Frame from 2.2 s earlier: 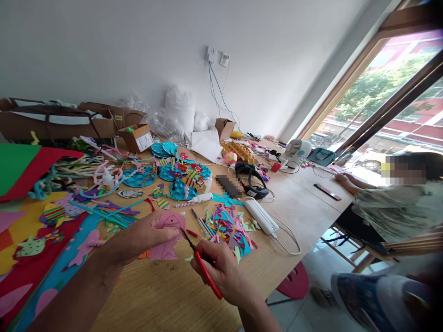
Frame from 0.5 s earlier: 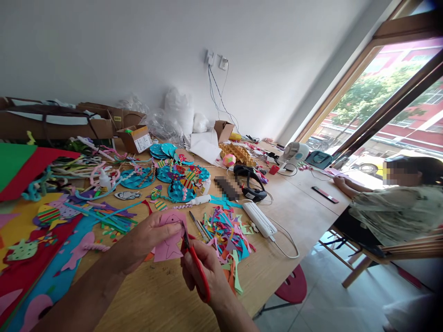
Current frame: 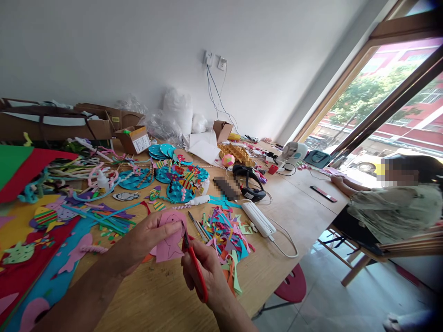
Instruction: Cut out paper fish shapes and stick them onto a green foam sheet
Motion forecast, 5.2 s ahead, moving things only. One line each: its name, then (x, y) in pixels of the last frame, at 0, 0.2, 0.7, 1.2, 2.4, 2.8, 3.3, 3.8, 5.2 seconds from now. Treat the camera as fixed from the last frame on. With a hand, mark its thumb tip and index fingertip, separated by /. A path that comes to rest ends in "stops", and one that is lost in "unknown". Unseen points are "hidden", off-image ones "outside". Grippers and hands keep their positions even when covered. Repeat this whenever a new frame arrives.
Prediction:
pink paper with fish outline: (170, 235) (170, 236) (170, 236) (168, 238) (165, 241) (164, 242) (164, 243) stops
left hand: (183, 226)/(180, 234) (185, 225)/(181, 235) (185, 227)/(179, 237) (184, 226)/(175, 235) (180, 227)/(174, 235) (179, 229)/(175, 238) (181, 229)/(176, 237) (180, 231)/(172, 240) (183, 231)/(171, 243)
right hand: (177, 250)/(184, 268) (179, 249)/(184, 268) (182, 251)/(186, 269) (183, 252)/(188, 273) (177, 260)/(186, 274) stops

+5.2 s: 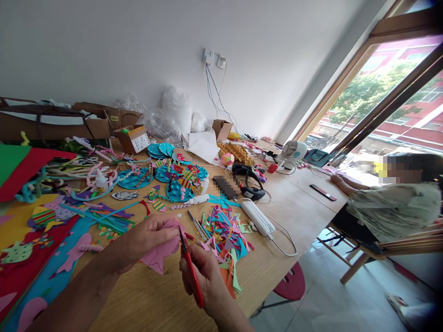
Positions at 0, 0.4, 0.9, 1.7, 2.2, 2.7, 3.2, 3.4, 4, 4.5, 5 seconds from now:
red-handled scissors: (188, 257) (191, 260) (200, 268) (239, 236) (198, 221) (216, 203) (192, 230) (183, 243) stops
pink paper with fish outline: (162, 245) (168, 250) (180, 257) (178, 241) (175, 245) (180, 199) (152, 193) (152, 195) (152, 196) (154, 196) (157, 196)
left hand: (182, 230)/(170, 242) (188, 236)/(176, 246) (200, 247)/(191, 255) (192, 238)/(189, 227) (188, 245)/(183, 238) (171, 204)/(175, 211) (168, 201)/(165, 216) (167, 202)/(167, 218) (170, 205)/(171, 218) (171, 206)/(172, 219) (174, 207)/(174, 220)
right hand: (176, 258)/(183, 275) (180, 258)/(188, 277) (189, 263)/(192, 282) (224, 239)/(229, 245) (186, 238)/(193, 231) (198, 205)/(203, 206) (181, 225)/(187, 241) (174, 245)/(183, 259) (167, 240)/(182, 258) (170, 239)/(183, 260) (173, 240)/(185, 260)

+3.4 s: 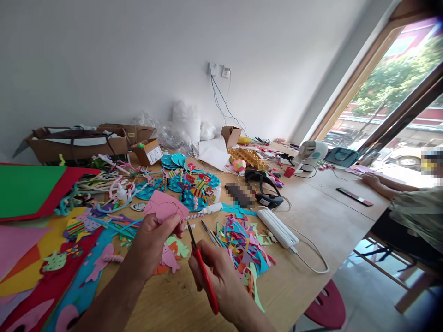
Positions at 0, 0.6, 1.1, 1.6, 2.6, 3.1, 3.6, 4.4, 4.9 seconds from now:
red-handled scissors: (198, 256) (198, 257) (199, 257) (200, 257) (210, 254) (208, 257) stops
pink paper with fish outline: (167, 208) (166, 210) (168, 210) (171, 210) (183, 232) (178, 245) (178, 246) (179, 247) (182, 249)
left hand: (181, 215)/(181, 231) (184, 218)/(185, 231) (185, 219)/(186, 232) (188, 220)/(188, 233) (191, 228)/(193, 220) (195, 225)/(188, 234) (193, 225)/(188, 236) (194, 226)/(188, 237) (197, 229)/(192, 240)
right hand: (190, 259)/(199, 274) (183, 253)/(198, 273) (186, 252)/(199, 275) (188, 254)/(201, 275) (196, 252)/(203, 268) (194, 255)/(201, 272) (194, 257)/(203, 273) (198, 259)/(206, 276) (199, 257)/(204, 275)

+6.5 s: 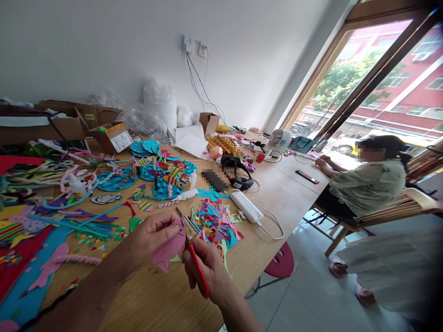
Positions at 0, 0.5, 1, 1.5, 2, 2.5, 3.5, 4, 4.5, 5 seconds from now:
red-handled scissors: (192, 252) (217, 243) (194, 214) (192, 197) (172, 226) (184, 197) (166, 235) (168, 234) (170, 234) (171, 237)
pink paper with fish outline: (169, 246) (173, 236) (170, 236) (154, 196) (131, 195) (144, 201) (134, 201) (137, 202) (139, 202) (141, 201)
left hand: (186, 225)/(178, 237) (188, 226)/(183, 227) (179, 227)/(179, 218) (168, 204)/(160, 221) (149, 201)/(144, 217) (161, 209)/(158, 221) (152, 204)/(152, 215) (155, 205)/(155, 216) (158, 206)/(156, 218) (158, 208)/(158, 219)
right hand: (181, 251)/(189, 268) (203, 234)/(208, 248) (179, 230)/(187, 221) (172, 200)/(180, 199) (152, 224)/(159, 232) (162, 205)/(172, 202) (152, 232)/(156, 247) (155, 233)/(159, 247) (153, 231)/(161, 248) (157, 235)/(165, 251)

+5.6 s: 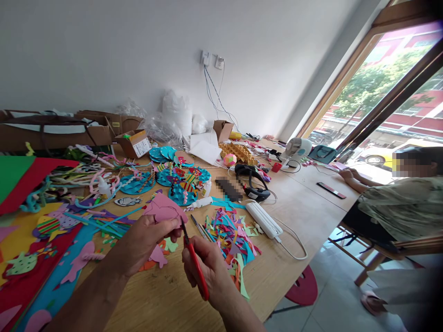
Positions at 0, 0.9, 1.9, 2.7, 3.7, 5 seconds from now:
pink paper with fish outline: (165, 209) (166, 211) (169, 212) (169, 215) (172, 217) (178, 221)
left hand: (181, 223)/(182, 230) (181, 221)/(180, 234) (181, 221)/(180, 233) (178, 218)/(175, 225) (182, 219)/(178, 223) (186, 221)/(183, 230)
right hand: (178, 249)/(189, 266) (177, 249)/(189, 267) (176, 252)/(190, 269) (178, 250)/(194, 268) (179, 249)/(190, 269) (191, 244)/(188, 264)

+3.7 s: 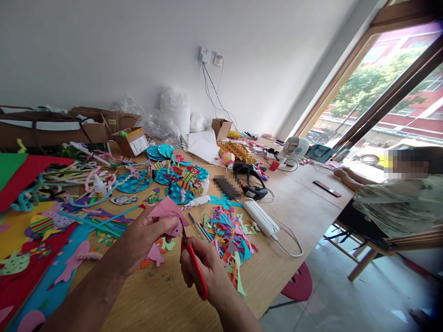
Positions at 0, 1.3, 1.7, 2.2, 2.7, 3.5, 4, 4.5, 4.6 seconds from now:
pink paper with fish outline: (169, 216) (175, 220) (174, 220) (172, 222) (173, 224) stops
left hand: (178, 217)/(175, 222) (183, 219)/(180, 229) (183, 220)/(179, 224) (182, 223)/(175, 227) (185, 227)/(180, 231) (185, 232)/(175, 234) (183, 227)/(173, 238) stops
right hand: (175, 248)/(186, 268) (187, 243)/(184, 263) (186, 246)/(186, 264) (178, 249)/(189, 269) (184, 248)/(192, 271) (178, 258)/(193, 274) stops

